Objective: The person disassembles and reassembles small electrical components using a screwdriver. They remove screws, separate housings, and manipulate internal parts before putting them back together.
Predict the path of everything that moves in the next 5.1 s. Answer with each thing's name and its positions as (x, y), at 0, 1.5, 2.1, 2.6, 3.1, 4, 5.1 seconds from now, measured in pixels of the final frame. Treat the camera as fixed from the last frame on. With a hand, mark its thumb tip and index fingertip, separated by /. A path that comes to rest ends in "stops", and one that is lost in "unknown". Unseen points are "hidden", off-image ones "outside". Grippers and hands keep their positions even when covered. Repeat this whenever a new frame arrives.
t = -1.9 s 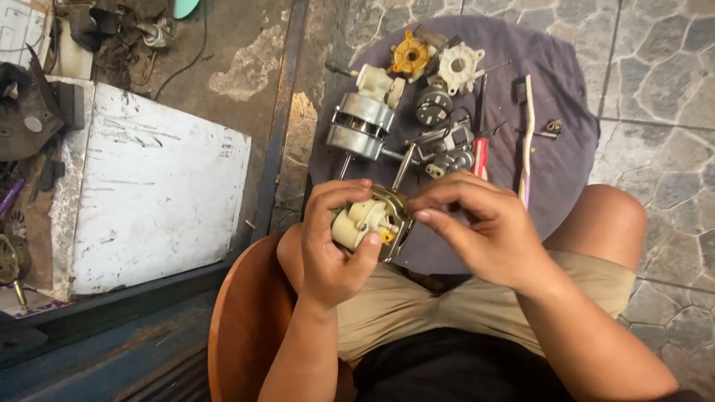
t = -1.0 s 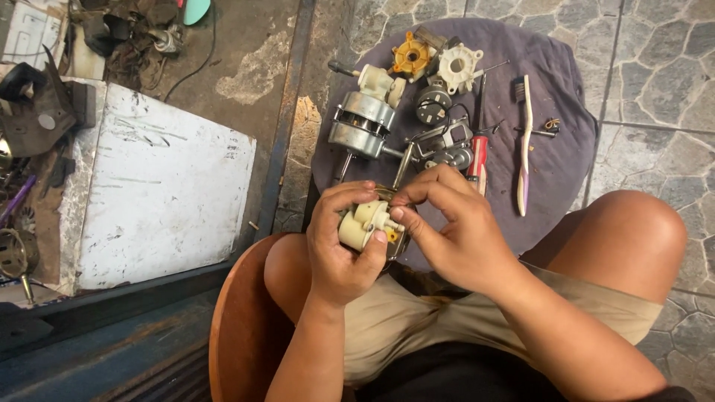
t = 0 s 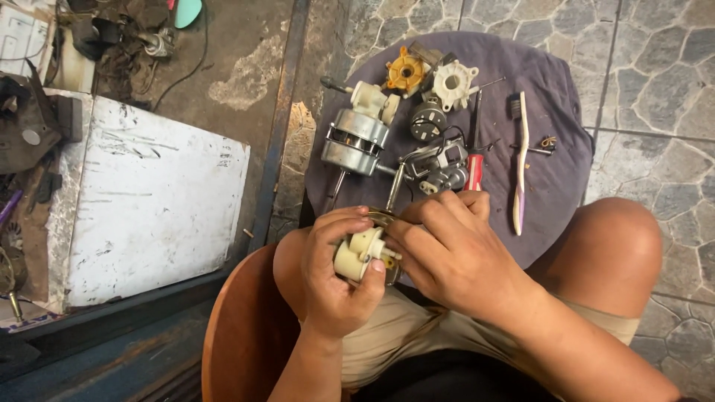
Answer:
brass fan motor with cream gearbox: (369, 252) (363, 247) (359, 249) stops
red-handled screwdriver: (475, 159) (511, 174) (488, 213) (477, 264) (469, 263) (474, 262) (476, 262)
left hand: (375, 258)/(366, 226) (363, 249)/(351, 211) (362, 243)/(350, 214) (356, 243)/(344, 217) (358, 244)/(345, 219) (359, 243)/(350, 221) (361, 247)/(352, 224)
right hand: (398, 232)/(393, 228) (524, 211)/(541, 180) (504, 253)/(484, 229) (512, 297)/(508, 258) (503, 295)/(502, 259) (506, 286)/(523, 257) (513, 284)/(498, 249)

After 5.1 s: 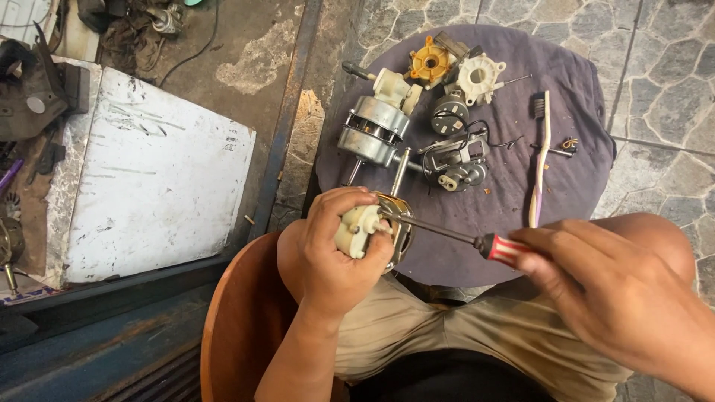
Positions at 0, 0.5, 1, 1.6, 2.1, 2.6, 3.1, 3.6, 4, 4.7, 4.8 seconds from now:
brass fan motor with cream gearbox: (371, 230) (373, 232) (372, 233) (371, 231) (388, 232) (401, 225) (404, 221) (401, 215) (397, 211) (409, 218) (408, 221)
red-handled screwdriver: (489, 246) (489, 249) (489, 243) (487, 250) (537, 164) (500, 162) stops
left hand: (375, 225)/(369, 200) (376, 226)/(371, 203) (375, 225)/(370, 205) (375, 223)/(370, 202) (371, 250)/(377, 202) (402, 249)/(402, 200) (384, 236)/(388, 190) (403, 239)/(385, 183) (409, 250)/(369, 177) (421, 256)/(391, 180) (414, 260)/(392, 181)
right hand: (527, 269)/(512, 234) (528, 275)/(547, 250) (520, 270)/(529, 240) (512, 283)/(520, 257) (532, 211)/(548, 163) (472, 223)/(500, 165) (475, 228)/(489, 187) (500, 213)/(503, 206) (451, 247)/(453, 222) (432, 260)/(447, 185) (428, 267)/(443, 189)

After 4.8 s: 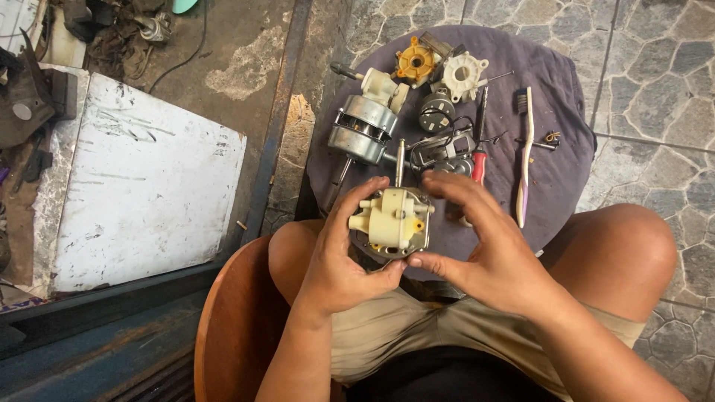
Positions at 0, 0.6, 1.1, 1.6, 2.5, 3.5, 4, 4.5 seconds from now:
brass fan motor with cream gearbox: (393, 221) (377, 226) (380, 221) (379, 224) (373, 230) (382, 232) (364, 209) (383, 226)
left hand: (401, 259)/(377, 183) (392, 250)/(358, 187) (391, 246)/(362, 184) (407, 253)/(361, 182) (392, 266)/(367, 191) (412, 267)/(366, 193) (372, 232)/(346, 181) (357, 233)/(386, 200)
right hand: (414, 266)/(426, 189) (411, 259)/(415, 210) (475, 204)/(476, 190) (422, 237)/(427, 222) (463, 217)/(465, 189) (402, 222)/(397, 212) (422, 268)/(437, 190) (431, 244)/(431, 221)

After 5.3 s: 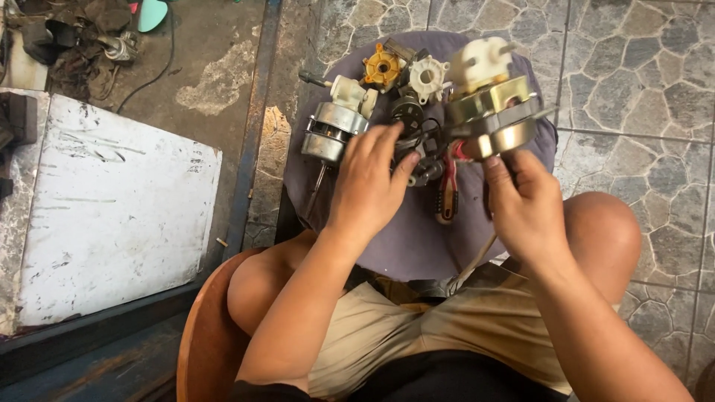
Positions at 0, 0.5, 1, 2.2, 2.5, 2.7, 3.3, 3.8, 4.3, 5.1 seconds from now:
brass fan motor with cream gearbox: (494, 106) (494, 107) (486, 103) (472, 103) stops
red-handled screwdriver: (449, 168) (449, 168) (449, 168) (437, 153) (437, 153) (429, 159) (412, 183) (432, 177) (423, 193) (411, 193)
grey metal gearbox housing: (422, 156) (417, 158) (390, 178) (354, 216) (356, 210) (356, 208) (359, 203) (375, 200) (378, 203) (361, 202)
left hand: (416, 157)/(399, 126) (386, 156)/(392, 154) (353, 168)/(372, 166) (327, 204)/(348, 197) (307, 199)/(342, 192) (306, 203)/(339, 192) (321, 199)/(348, 183) (351, 202)/(359, 185) (373, 217)/(362, 183) (386, 228)/(356, 186)
right hand: (490, 160)/(485, 176) (493, 157)/(485, 151) (471, 164)/(485, 164) (414, 209)/(434, 173) (425, 208)/(434, 192) (416, 212)/(423, 189) (450, 226)/(450, 176) (415, 230)/(423, 193) (409, 230)/(415, 210) (423, 229)/(421, 200)

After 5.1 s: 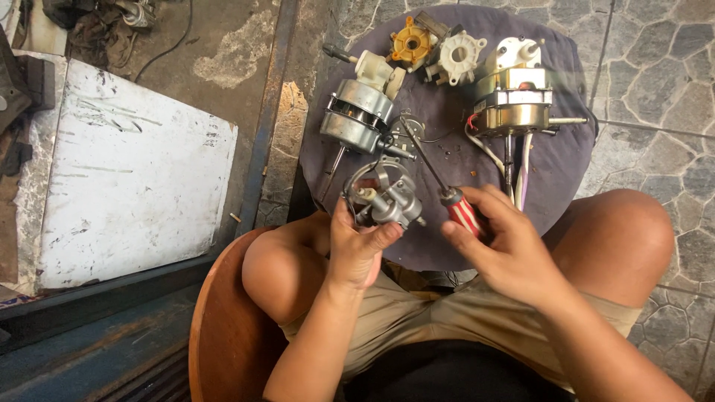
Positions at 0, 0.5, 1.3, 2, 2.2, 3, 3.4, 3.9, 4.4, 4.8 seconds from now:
red-handled screwdriver: (451, 199) (480, 216) (475, 227) (476, 230) (475, 230) (480, 227) (475, 226) (470, 213) (488, 215) (498, 215)
grey metal gearbox housing: (383, 195) (366, 194) (369, 196) (370, 203) (370, 203) (376, 207) (376, 204) (381, 204) stops
left hand: (409, 225)/(378, 176) (380, 220)/(362, 178) (391, 227)/(360, 193) (398, 235)/(359, 209) (398, 234)/(365, 199) (404, 234)/(376, 204) (406, 230)/(378, 202) (411, 230)/(381, 203) (413, 224)/(380, 197) (417, 226)/(384, 198)
right hand: (449, 228)/(449, 197) (493, 244)/(496, 210) (492, 252)/(491, 221) (497, 250)/(487, 230) (495, 259)/(487, 226) (504, 235)/(495, 231) (479, 239)/(487, 219) (481, 216)/(494, 223) (454, 210)/(466, 211) (443, 207)/(457, 210)

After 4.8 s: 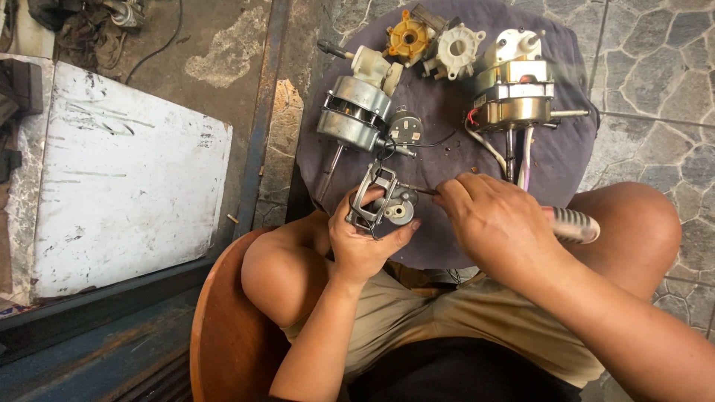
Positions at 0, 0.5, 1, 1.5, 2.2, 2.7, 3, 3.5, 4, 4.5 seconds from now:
red-handled screwdriver: (497, 209) (498, 204) (498, 207) (504, 198) (507, 206) (511, 198) (512, 198) (478, 165) (451, 159) (437, 158)
right hand: (441, 201)/(456, 205) (439, 195)/(450, 204) (434, 196)/(446, 206) (430, 193)/(443, 197) (436, 193)/(439, 202) (439, 190)/(440, 199) (440, 187)/(432, 198) (450, 132)/(460, 125) (453, 130)/(440, 100) (476, 160)/(478, 141)

